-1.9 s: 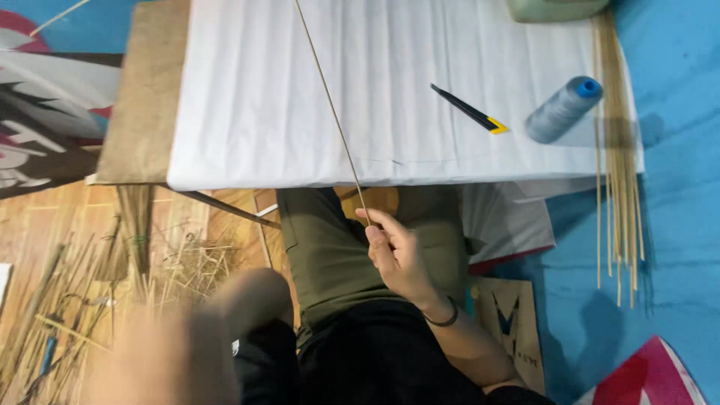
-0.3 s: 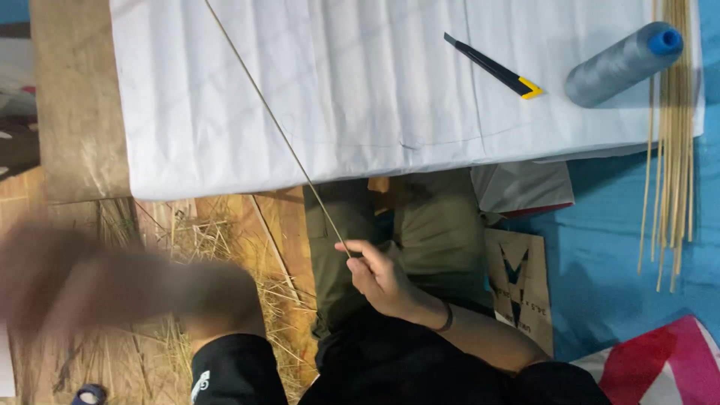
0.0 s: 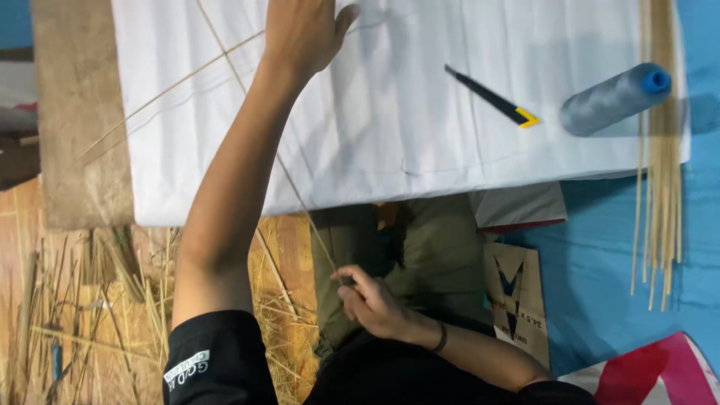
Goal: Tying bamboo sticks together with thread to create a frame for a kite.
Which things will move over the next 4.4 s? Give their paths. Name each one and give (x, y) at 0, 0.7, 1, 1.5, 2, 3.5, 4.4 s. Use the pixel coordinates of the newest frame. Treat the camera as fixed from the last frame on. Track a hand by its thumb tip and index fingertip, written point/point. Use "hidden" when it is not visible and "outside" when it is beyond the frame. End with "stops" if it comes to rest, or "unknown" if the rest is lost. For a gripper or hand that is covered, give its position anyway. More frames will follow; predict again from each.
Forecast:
bamboo cross kite frame: (226, 53) (237, 74) (239, 73) (239, 60) (233, 60) (235, 71) (226, 51)
black and yellow utility knife: (493, 98) (489, 35) (508, 3) stops
strand of gray thread: (407, 172) (407, 172) (407, 172) (451, 174) hidden (483, 110) (469, 113)
right hand: (342, 294)/(333, 280) (497, 44)/(495, 39) (378, 95)/(374, 86) (341, 161)/(342, 161) (417, 86)/(420, 90) outside/(429, 3) (434, 0)/(427, 10)

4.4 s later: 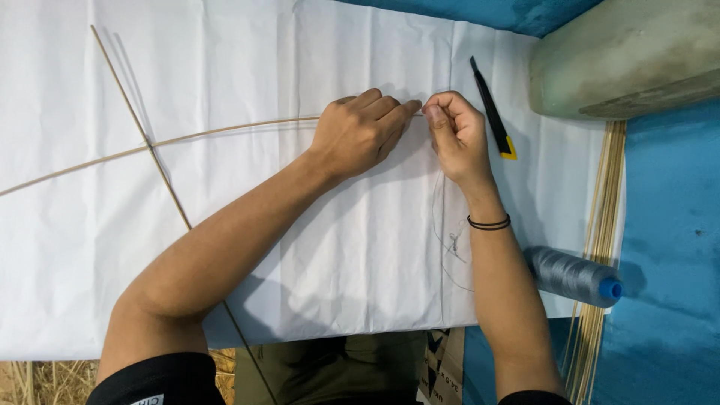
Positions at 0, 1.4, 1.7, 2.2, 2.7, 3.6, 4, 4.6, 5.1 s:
bamboo cross kite frame: (151, 146) (153, 139) (171, 130) (189, 127) (213, 157) (316, 352) (304, 354) (256, 294) (216, 229)
strand of gray thread: (448, 239) (449, 237) (450, 241) (455, 244) hidden hidden hidden hidden (400, 294)
left hand: (405, 111)/(412, 106) (401, 111)/(407, 101) (358, 76)/(349, 55) (168, 128)/(173, 123) (182, 162)/(195, 165) (321, 378)/(328, 333) (314, 389)/(320, 342) (273, 315)/(279, 281) (238, 263)/(237, 235)
right hand: (432, 106)/(421, 111) (426, 112)/(426, 112) (441, 100)/(441, 105) (456, 92)/(457, 102) (372, 217)/(375, 208) (366, 353)/(349, 367) (349, 345)/(340, 352) (287, 313)/(285, 307) (437, 176)/(435, 193)

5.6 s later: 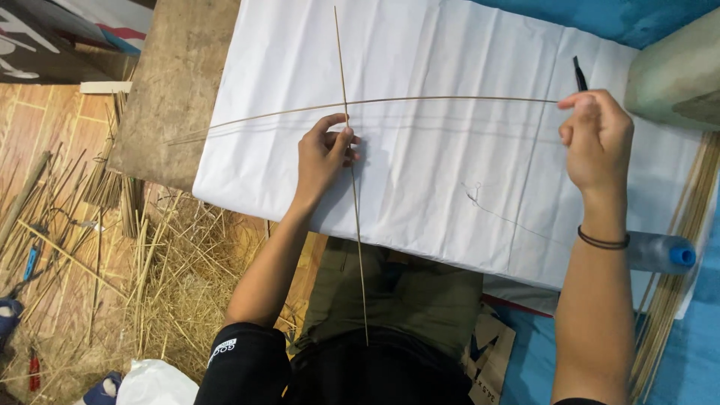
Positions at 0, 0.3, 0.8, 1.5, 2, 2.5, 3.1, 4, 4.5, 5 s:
bamboo cross kite frame: (345, 104) (343, 102) (343, 94) (349, 95) (349, 95) (339, 97) (350, 82) (353, 83) stops
strand of gray thread: (472, 198) (472, 198) (472, 198) (477, 204) (479, 208) (488, 208) (488, 197) (492, 194) (488, 197) (483, 202)
left hand: (349, 131)/(349, 121) (350, 129)/(347, 123) (350, 114)/(338, 105) (492, 204)/(494, 205) (474, 151)/(476, 153) (510, 103)/(512, 98) (512, 95)/(526, 80) (517, 94)/(520, 92) (520, 98)/(521, 96) (518, 103)/(521, 99)
right hand: (585, 100)/(561, 107) (598, 121)/(564, 134) (602, 128)/(560, 142) (511, 184)/(506, 176) (523, 181)/(526, 180) (537, 117)/(536, 119) (535, 107)/(533, 105) (538, 110)/(546, 93) (523, 112)/(526, 92) (511, 116)/(510, 102)

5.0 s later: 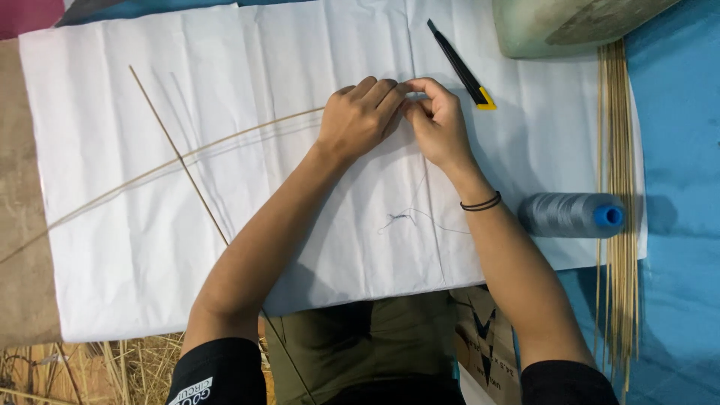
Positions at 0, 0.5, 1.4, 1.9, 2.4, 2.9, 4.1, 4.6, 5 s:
bamboo cross kite frame: (180, 158) (152, 128) (166, 142) (164, 144) (167, 140) stops
left hand: (401, 95)/(403, 89) (383, 94)/(386, 89) (379, 108)/(384, 106) (377, 105)/(383, 101) (380, 108)/(387, 104) (380, 108)/(385, 108) stops
right hand: (406, 104)/(399, 90) (415, 97)/(399, 99) (405, 113)/(399, 112) (401, 110)/(402, 111) (396, 109)/(396, 112) (394, 113)/(395, 115) (398, 115)/(399, 117) (396, 111)/(396, 118) (400, 106)/(399, 112)

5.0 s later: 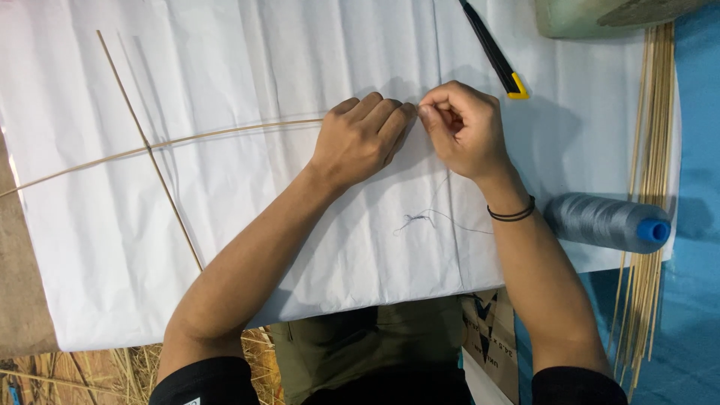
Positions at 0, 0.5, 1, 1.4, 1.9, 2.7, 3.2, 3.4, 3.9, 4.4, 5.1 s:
right hand: (422, 104)/(419, 111) (417, 113)/(418, 120) (424, 100)/(418, 108) (419, 113)/(419, 118) (423, 104)/(421, 108) (417, 110)/(417, 116) (420, 117)/(421, 119) (428, 106)/(425, 104) (418, 109)/(419, 106) (415, 108)/(415, 109) (406, 120)/(405, 118)

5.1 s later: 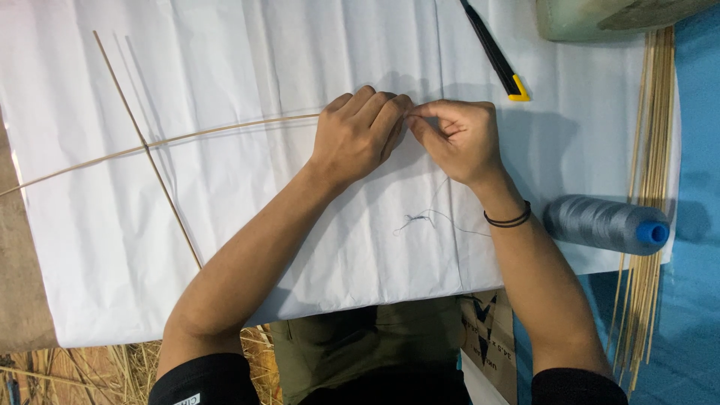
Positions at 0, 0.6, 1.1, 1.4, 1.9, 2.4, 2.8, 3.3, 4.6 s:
strand of gray thread: (429, 211) (427, 211) (428, 213) (428, 211) (427, 211) (428, 211) (428, 211) (412, 108) (409, 108)
right hand: (410, 119)/(408, 116) (422, 101)/(417, 104) (423, 111)/(423, 113) (419, 106)/(414, 109) (424, 101)/(419, 103) (423, 100)/(420, 102) (412, 108)/(411, 113) (417, 111)/(416, 114) (411, 108)/(409, 108)

